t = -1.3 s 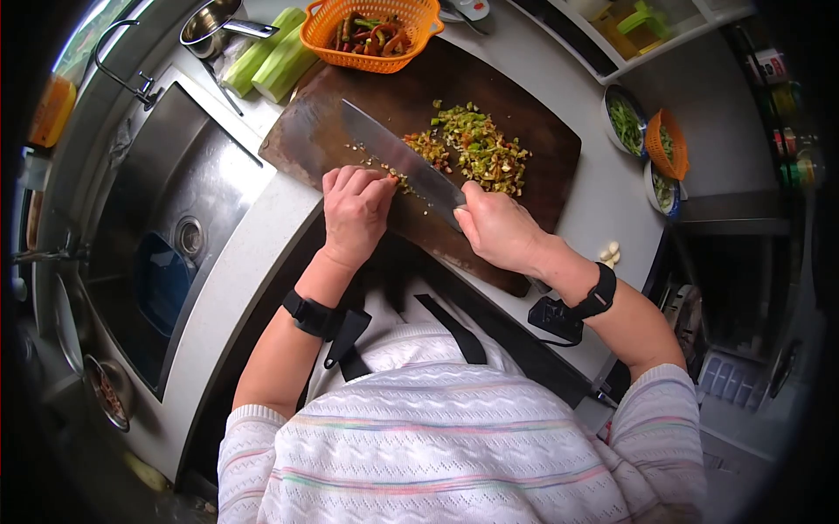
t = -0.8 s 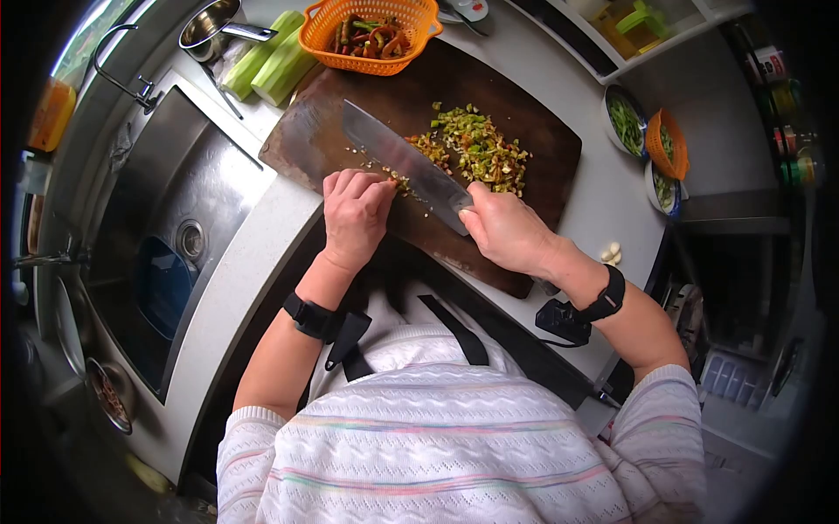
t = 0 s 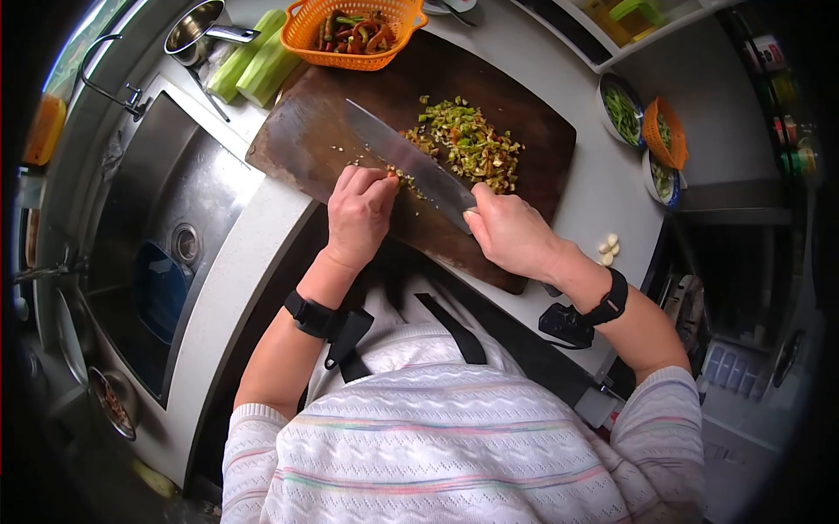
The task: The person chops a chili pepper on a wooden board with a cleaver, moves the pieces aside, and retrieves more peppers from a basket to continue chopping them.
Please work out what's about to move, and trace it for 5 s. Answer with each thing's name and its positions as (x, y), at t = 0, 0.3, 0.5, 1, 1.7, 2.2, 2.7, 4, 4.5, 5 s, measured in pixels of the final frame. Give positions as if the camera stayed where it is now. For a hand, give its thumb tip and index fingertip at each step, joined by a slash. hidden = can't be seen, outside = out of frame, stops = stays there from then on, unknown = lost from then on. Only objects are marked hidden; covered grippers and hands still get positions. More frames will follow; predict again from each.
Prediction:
left hand: (393, 186)/(397, 179) (393, 186)/(395, 181) (391, 187)/(394, 182) (385, 190)/(390, 182) (386, 187)/(387, 185) (385, 189)/(387, 185) (382, 192)/(382, 188) (391, 187)/(392, 185) stops

